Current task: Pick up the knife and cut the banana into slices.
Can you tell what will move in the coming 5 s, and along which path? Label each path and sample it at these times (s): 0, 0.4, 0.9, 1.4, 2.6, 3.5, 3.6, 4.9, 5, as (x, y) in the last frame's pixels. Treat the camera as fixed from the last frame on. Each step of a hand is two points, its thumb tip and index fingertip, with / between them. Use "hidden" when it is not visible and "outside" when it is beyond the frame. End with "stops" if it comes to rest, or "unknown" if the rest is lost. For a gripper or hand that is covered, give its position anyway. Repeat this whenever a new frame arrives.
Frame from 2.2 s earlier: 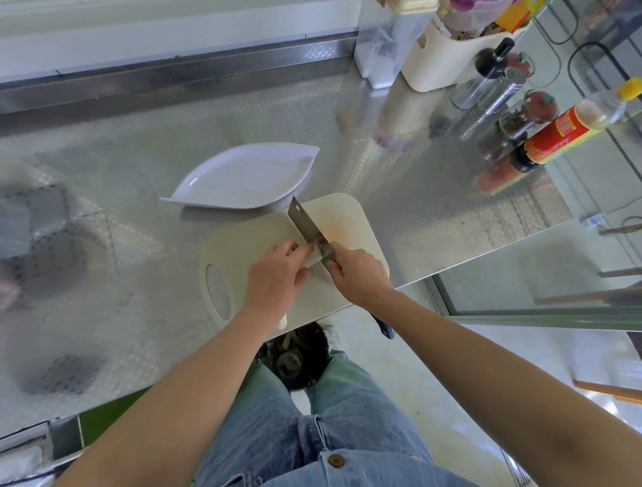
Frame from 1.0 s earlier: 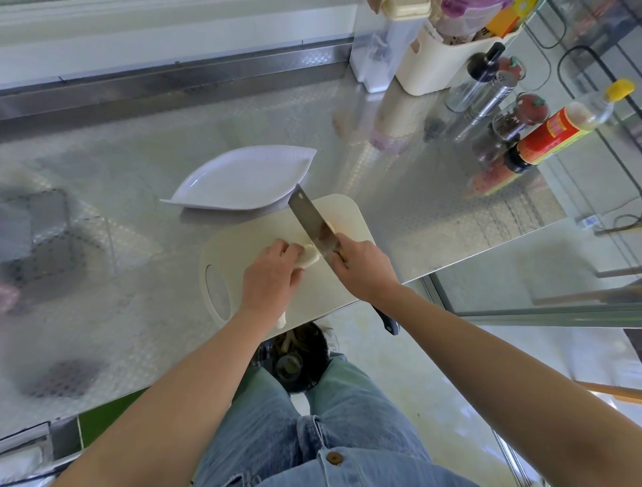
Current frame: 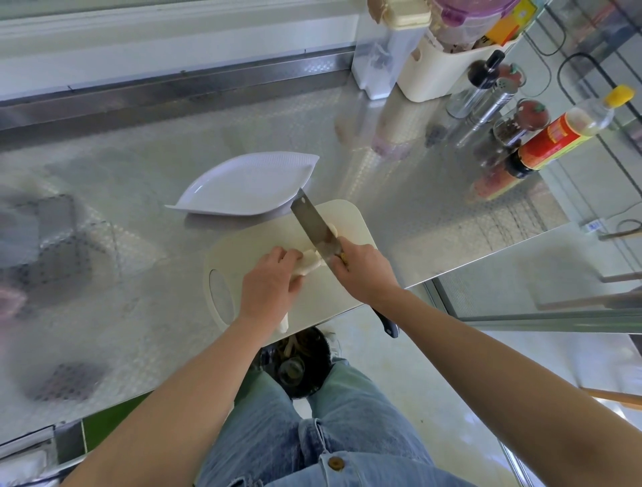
kitchen knife with black handle: (326, 240) (322, 245) (323, 245) (322, 247) (321, 255) (323, 260) (324, 253) stops
right hand: (335, 253)/(343, 259) (332, 258)/(341, 262) (332, 260)/(341, 265) (331, 260)/(340, 265) (332, 271)/(341, 275) (335, 274)/(343, 278) (336, 266)/(345, 272) stops

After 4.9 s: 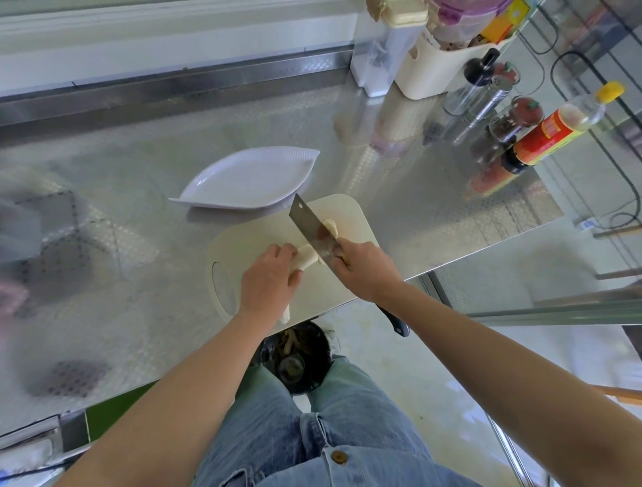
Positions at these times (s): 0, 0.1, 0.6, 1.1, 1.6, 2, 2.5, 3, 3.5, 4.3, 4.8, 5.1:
kitchen knife with black handle: (325, 242) (325, 243) (321, 250) (324, 248) (323, 243) (321, 248) (319, 246) (317, 249) (321, 244) (316, 251) (315, 248) (310, 253)
right hand: (338, 252)/(343, 258) (335, 254)/(343, 260) (336, 262)/(341, 266) (337, 259)/(342, 262) (335, 257)/(342, 261) (333, 259)/(339, 262) (332, 259)/(338, 263) (333, 263)/(337, 264) (330, 258)/(339, 263) (329, 266)/(337, 272) (328, 262)/(337, 267) (322, 267)/(330, 271)

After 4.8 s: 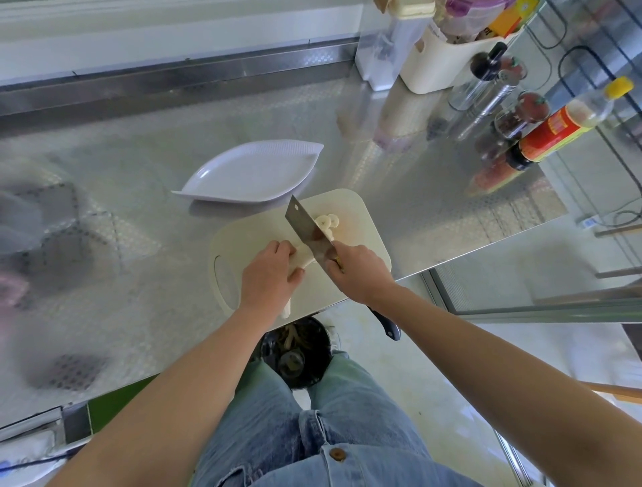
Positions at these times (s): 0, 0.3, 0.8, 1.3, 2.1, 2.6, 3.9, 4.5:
kitchen knife with black handle: (319, 243) (313, 247) (321, 243) (316, 246) (310, 247) (314, 243) (313, 242) (307, 251)
right hand: (331, 256)/(340, 262) (325, 262)/(333, 266) (333, 255)/(341, 259) (329, 262)/(338, 268) (321, 263)/(328, 264) (326, 256)/(339, 264) (324, 255)/(338, 263) (319, 267)/(327, 271)

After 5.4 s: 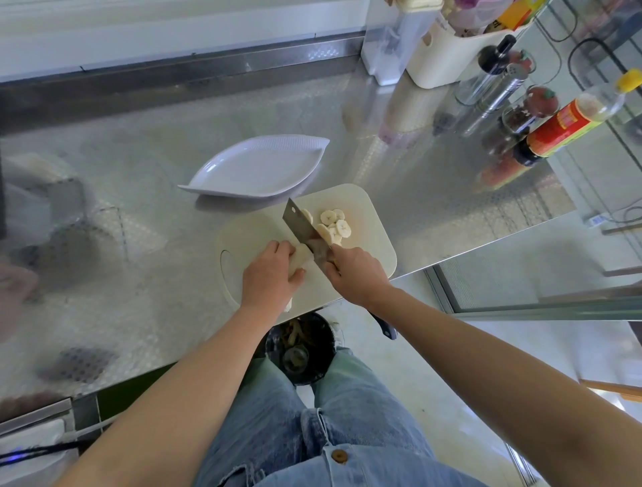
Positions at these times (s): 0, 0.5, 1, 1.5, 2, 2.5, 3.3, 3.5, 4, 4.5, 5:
right hand: (328, 258)/(337, 265) (332, 250)/(344, 256) (323, 261)/(333, 266) (328, 252)/(339, 258) (321, 261)/(329, 266) (324, 254)/(335, 259) (325, 252)/(332, 257) (324, 254)/(332, 259) (315, 260)/(323, 264) (322, 253)/(329, 253) (319, 263)/(328, 268)

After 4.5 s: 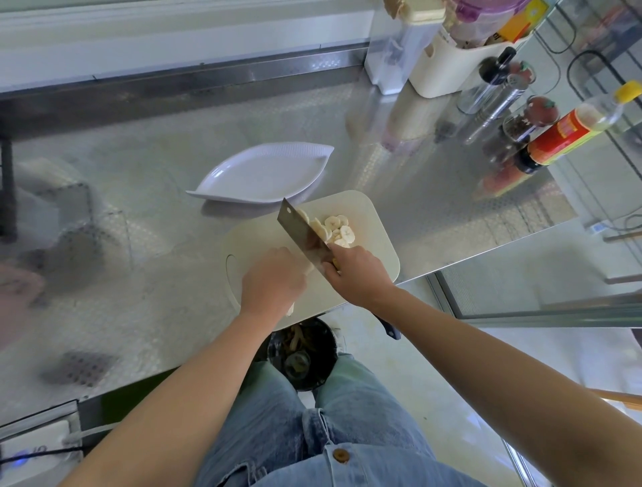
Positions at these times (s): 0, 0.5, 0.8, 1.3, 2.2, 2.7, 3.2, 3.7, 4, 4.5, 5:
right hand: (327, 258)/(334, 259) (323, 268)/(332, 273) (329, 257)/(339, 263) (321, 267)/(331, 273) (321, 266)/(330, 272) (325, 262)/(336, 267) (318, 267)/(332, 274) (319, 265)/(336, 278) (322, 262)/(339, 272) (320, 269)/(332, 280) (323, 263)/(341, 274)

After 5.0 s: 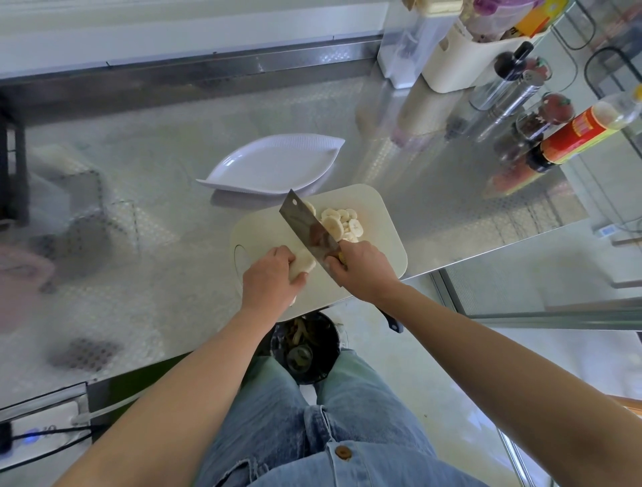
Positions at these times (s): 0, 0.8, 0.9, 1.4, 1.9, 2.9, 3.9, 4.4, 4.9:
kitchen knife with black handle: (319, 240) (317, 240) (317, 241) (315, 252) (320, 244) (318, 242) (318, 242) (309, 251) (315, 244)
right hand: (332, 254)/(350, 266) (331, 253)/(349, 263) (330, 255)/(343, 263) (331, 268)/(342, 283) (330, 253)/(341, 259) (332, 255)/(346, 263) (331, 254)/(346, 263) (321, 263)/(327, 266) (329, 256)/(341, 264)

